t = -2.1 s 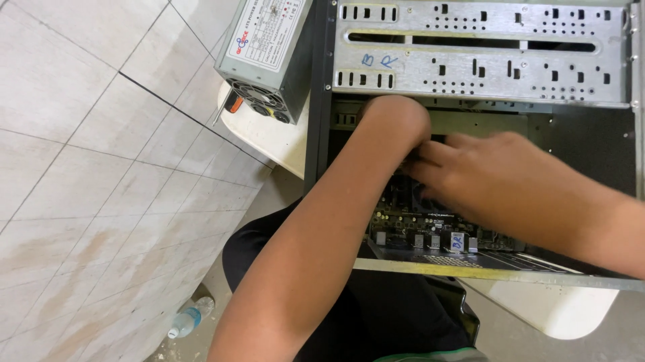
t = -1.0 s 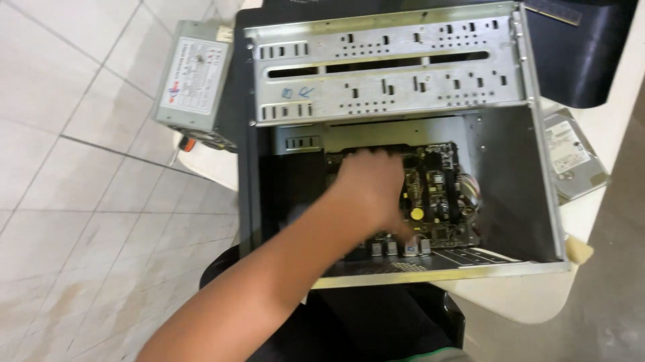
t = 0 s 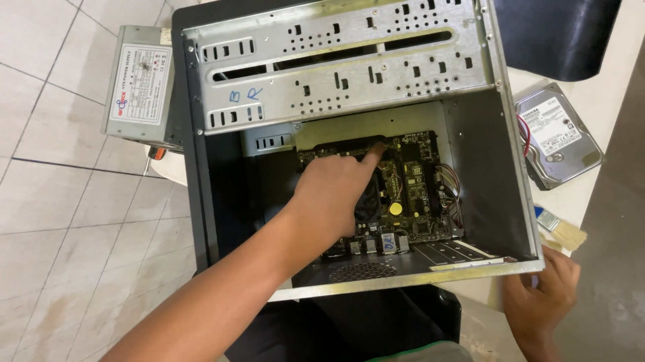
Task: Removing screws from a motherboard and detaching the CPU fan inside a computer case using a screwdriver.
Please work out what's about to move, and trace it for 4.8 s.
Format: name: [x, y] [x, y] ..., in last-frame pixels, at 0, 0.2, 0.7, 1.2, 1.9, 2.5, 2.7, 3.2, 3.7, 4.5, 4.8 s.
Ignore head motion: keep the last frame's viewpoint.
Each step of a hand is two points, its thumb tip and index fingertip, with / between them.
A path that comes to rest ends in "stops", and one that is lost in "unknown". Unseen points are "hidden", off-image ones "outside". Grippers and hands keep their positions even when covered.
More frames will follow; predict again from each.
yellow-handled screwdriver: [534, 282] [532, 279] hidden hidden [522, 260] [529, 269] [530, 266] [531, 267] [529, 258] [523, 264] [522, 262]
left hand: [345, 228]/[379, 143] [346, 227]/[377, 139] [346, 222]/[381, 136] [335, 214]/[386, 139] [329, 216]/[380, 134] [304, 201]/[308, 209] [312, 200]/[307, 212] [307, 193]/[311, 201] [322, 192]/[313, 192] [307, 167]/[317, 158] [308, 170]/[324, 155]
right hand: [513, 259]/[520, 271] [513, 261]/[523, 286] [512, 261]/[524, 286] [510, 263]/[525, 288] [513, 263]/[526, 284] [515, 258]/[527, 282] [515, 256]/[523, 270] [515, 257]/[526, 276] [508, 253]/[525, 269] [513, 246]/[520, 272] [509, 246]/[514, 256]

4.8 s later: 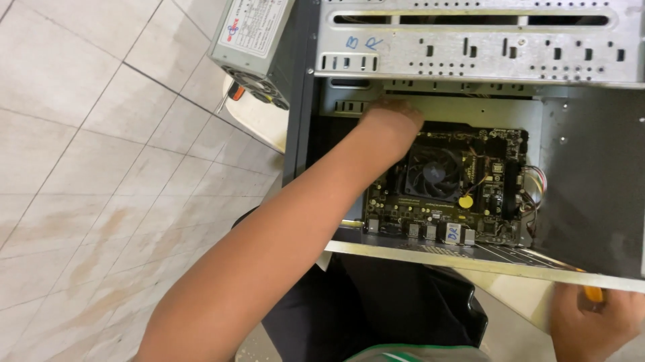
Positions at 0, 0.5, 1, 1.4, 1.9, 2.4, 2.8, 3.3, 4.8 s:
yellow-handled screwdriver: [593, 293] [592, 293] [606, 295] [567, 243] [504, 160] [427, 182] [404, 183] [406, 185] hidden
left hand: [384, 146]/[401, 134] [387, 156]/[400, 144] [387, 148]/[396, 141] [393, 154]/[391, 151] [387, 153]/[387, 159] [419, 148]/[422, 148] [412, 148]/[415, 153] [407, 150]/[412, 153] [402, 154]/[410, 142]
right hand: [581, 273]/[584, 285] [582, 273]/[588, 301] [598, 280]/[601, 293] outside [500, 175]/[506, 148] [429, 194]/[447, 184] [437, 184]/[435, 196] [428, 185]/[436, 198] [428, 212]/[410, 195]

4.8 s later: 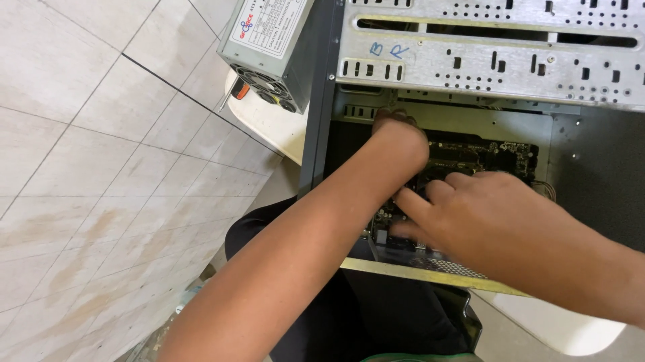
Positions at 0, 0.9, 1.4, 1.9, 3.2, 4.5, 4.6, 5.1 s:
yellow-handled screwdriver: hidden [441, 205] [514, 260] [566, 301] [571, 298] stops
black plastic cooler bracket: hidden hidden hidden [454, 192] hidden [517, 291] stops
left hand: [406, 166]/[414, 153] [402, 164]/[402, 165] [386, 156]/[380, 166] [432, 159]/[442, 180] [413, 211]/[429, 189] [489, 294]/[494, 284] [489, 295]/[493, 286] [498, 309]/[508, 291]
right hand: [437, 230]/[420, 213] [452, 223]/[444, 206] outside [564, 291]/[586, 291] [567, 293]/[588, 291] [553, 296]/[564, 300] [553, 296]/[565, 300] [571, 315]/[579, 307]

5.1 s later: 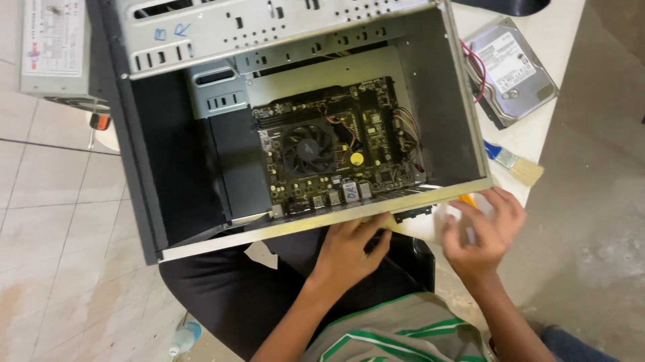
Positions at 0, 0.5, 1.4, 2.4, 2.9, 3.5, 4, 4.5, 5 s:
CPU fan with heatsink: [308, 150] [308, 150] [282, 140] [222, 168] [228, 163] [239, 162] [240, 162] [221, 124] [220, 54]
left hand: [388, 234]/[390, 215] [192, 245]/[205, 240] [165, 169]/[166, 114] [216, 189]/[147, 124] [218, 187]/[151, 127] [220, 188]/[156, 127] [223, 199]/[151, 131] [128, 161]/[175, 98] outside/[193, 58]
right hand: [455, 216]/[457, 206] [351, 180]/[330, 142] [289, 175]/[256, 104] [321, 128]/[314, 125] [343, 142]/[339, 155] [316, 154]/[334, 160] [330, 161]/[342, 163] [281, 86]/[292, 96] outside/[82, 14]

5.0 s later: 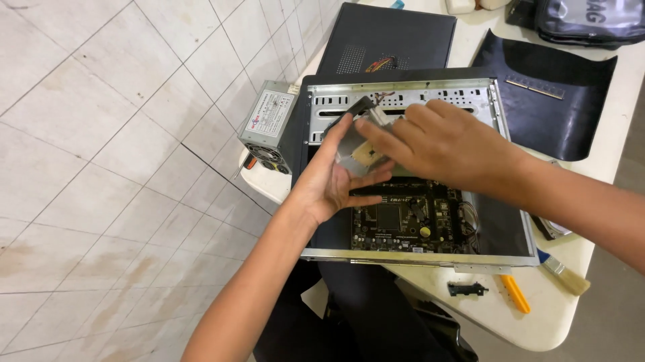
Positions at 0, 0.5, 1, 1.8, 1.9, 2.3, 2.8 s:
CPU fan with heatsink: [363, 143] [359, 95] [356, 101] [347, 106] stops
left hand: [349, 116]/[382, 145] [308, 88]/[370, 127] [352, 149]/[357, 167] [414, 201]/[423, 208] [412, 202]/[417, 207] [414, 204]/[418, 202] [437, 178]/[419, 178]
right hand: [406, 125]/[360, 122] [375, 122]/[379, 99] [366, 128]/[362, 71] [442, 192]/[451, 206] [439, 196]/[446, 211] [431, 210]/[447, 226] [460, 199]/[444, 206]

